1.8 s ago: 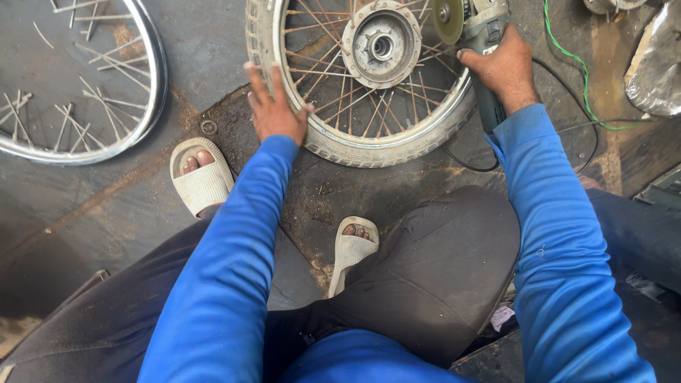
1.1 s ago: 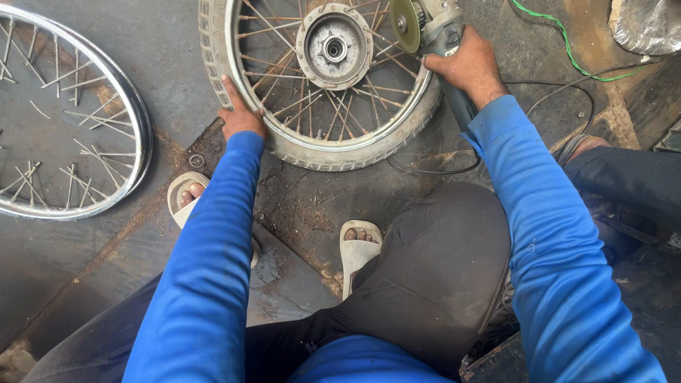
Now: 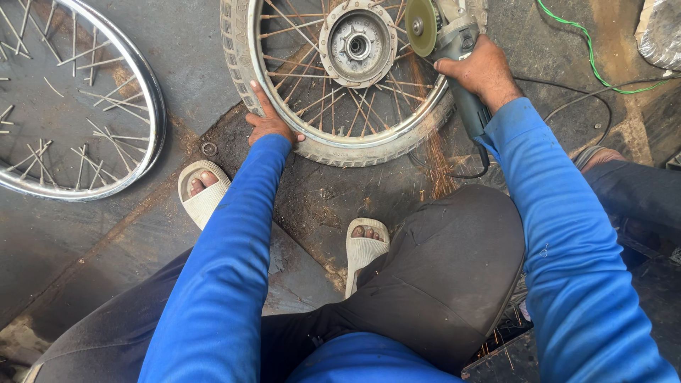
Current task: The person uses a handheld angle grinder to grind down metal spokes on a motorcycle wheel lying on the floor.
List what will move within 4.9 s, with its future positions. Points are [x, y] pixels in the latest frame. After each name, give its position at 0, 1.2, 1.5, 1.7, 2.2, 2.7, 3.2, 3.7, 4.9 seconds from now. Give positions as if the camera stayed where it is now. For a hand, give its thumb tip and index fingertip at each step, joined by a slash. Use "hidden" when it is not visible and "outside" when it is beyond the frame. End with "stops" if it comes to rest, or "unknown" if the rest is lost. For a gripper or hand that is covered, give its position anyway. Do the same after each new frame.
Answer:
corded angle grinder: [458, 55] [457, 58] [456, 57] [452, 65] [465, 35] [447, 59] [440, 57] [439, 53] [430, 50]
motorcycle wheel with tire and rusty spokes: [354, 49] [352, 48] [352, 49] [353, 47] [354, 44] [339, 41] [339, 42] [341, 38] [335, 36]
left hand: [300, 138]/[247, 83] [301, 139]/[248, 82] [301, 139]/[248, 83] [301, 139]/[247, 83] [300, 121]/[245, 78] [260, 89]/[222, 32] [282, 127]/[232, 60] [283, 125]/[235, 62] [285, 132]/[227, 68]
right hand: [439, 67]/[470, 46] [438, 70]/[467, 51] [438, 69]/[466, 53] [437, 79]/[466, 59] [445, 46]/[476, 23] [428, 75]/[457, 52] [424, 72]/[452, 49] [421, 66]/[453, 41] [413, 65]/[447, 43]

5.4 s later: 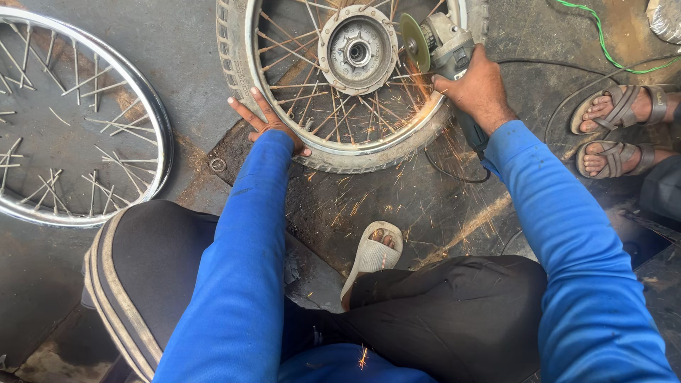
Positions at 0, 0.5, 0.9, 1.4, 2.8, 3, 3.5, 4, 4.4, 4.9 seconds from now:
corded angle grinder: [453, 66] [454, 69] [460, 77] [455, 66] [450, 57] [451, 59] [451, 58] [472, 59] [467, 79] [454, 124]
motorcycle wheel with tire and rusty spokes: [353, 54] [357, 55] [357, 58] [357, 54] [357, 56] [357, 56] [356, 56] [347, 56] [325, 45] [313, 28]
left hand: [308, 149]/[248, 90] [308, 150]/[257, 99] [309, 149]/[251, 89] [306, 148]/[252, 93] [308, 151]/[250, 94] [307, 150]/[251, 94] [311, 151]/[252, 94] [301, 132]/[240, 90] [231, 73]/[180, 20] [217, 76]/outside
right hand: [437, 83]/[470, 57] [436, 84]/[468, 60] [442, 88]/[473, 69] [436, 77]/[464, 58] [431, 64]/[461, 48] [433, 68]/[459, 51] [432, 69]/[462, 53] [452, 57]/[476, 38] [447, 88]/[482, 69] [432, 134]/[472, 106]

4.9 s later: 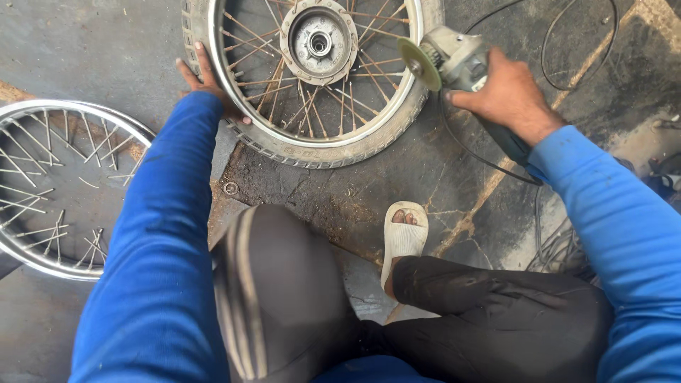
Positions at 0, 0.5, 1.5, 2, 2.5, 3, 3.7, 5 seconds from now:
corded angle grinder: [472, 81] [499, 103] [422, 43] [423, 41] [422, 43] [424, 41] [424, 39] [420, 31]
motorcycle wheel with tire and rusty spokes: [315, 47] [309, 61] [319, 46] stops
left hand: [248, 118]/[195, 49] [251, 126]/[208, 68] [247, 100]/[207, 42] [264, 132]/[213, 65] [309, 149]/[242, 107] [308, 152]/[248, 121] stops
right hand: [454, 98]/[486, 57] [477, 114]/[519, 82] [411, 58]/[438, 27] [413, 56]/[439, 25] [412, 56]/[438, 29] [413, 54]/[439, 23] [415, 56]/[441, 22] [407, 45]/[435, 17]

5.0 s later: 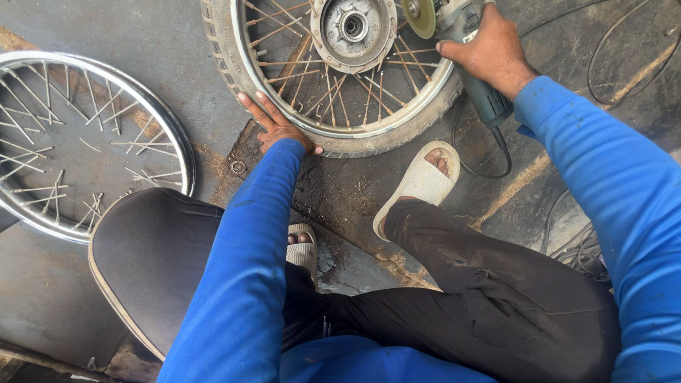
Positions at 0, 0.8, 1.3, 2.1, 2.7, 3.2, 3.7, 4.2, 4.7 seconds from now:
corded angle grinder: [462, 35] [465, 35] [463, 29] [461, 34] [459, 41] [506, 38] [495, 56] [458, 64] [458, 64]
left hand: [321, 150]/[258, 102] [320, 151]/[260, 103] [322, 152]/[262, 103] [323, 154]/[264, 107] [324, 153]/[265, 108] [299, 108]/[241, 113] [260, 74]/[200, 19] [278, 119]/[222, 37] [279, 130]/[229, 56]
right hand: [445, 49]/[482, 20] [447, 49]/[479, 19] [443, 44]/[471, 15] [444, 48]/[477, 23] [444, 59]/[478, 31] [489, 44]/[523, 26] [473, 72]/[512, 50] [445, 80]/[477, 55] [442, 80]/[477, 55]

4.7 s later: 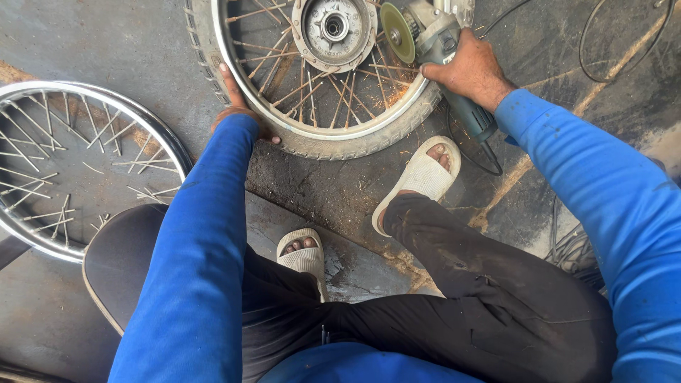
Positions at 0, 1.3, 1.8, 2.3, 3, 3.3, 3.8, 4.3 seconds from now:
corded angle grinder: [442, 53] [438, 50] [453, 48] [441, 36] stops
left hand: [272, 138]/[217, 72] [277, 128]/[217, 75] [285, 124]/[217, 88] [275, 134]/[216, 77] stops
right hand: [427, 72]/[460, 42] [424, 70]/[458, 39] [436, 65]/[465, 38] [426, 52]/[457, 25] stops

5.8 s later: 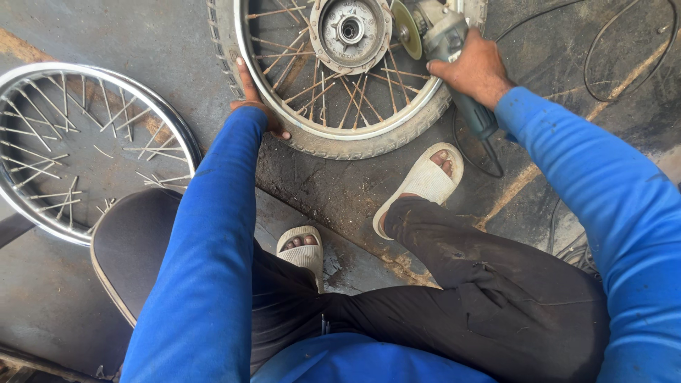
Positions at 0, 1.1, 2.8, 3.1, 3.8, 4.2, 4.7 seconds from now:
corded angle grinder: [447, 51] [458, 63] [417, 33] [423, 37] [441, 46] [442, 48] [460, 43]
motorcycle wheel with tire and rusty spokes: [347, 33] [349, 35] [351, 45] [364, 47] [339, 30] stops
left hand: [286, 132]/[234, 69] [324, 150]/[266, 95] [339, 156]/[282, 107] [337, 158]/[280, 107] [325, 143]/[260, 98] [326, 145]/[262, 99] [315, 142]/[271, 95]
right hand: [434, 68]/[468, 43] [445, 80]/[477, 53] [382, 63]/[402, 50] unknown

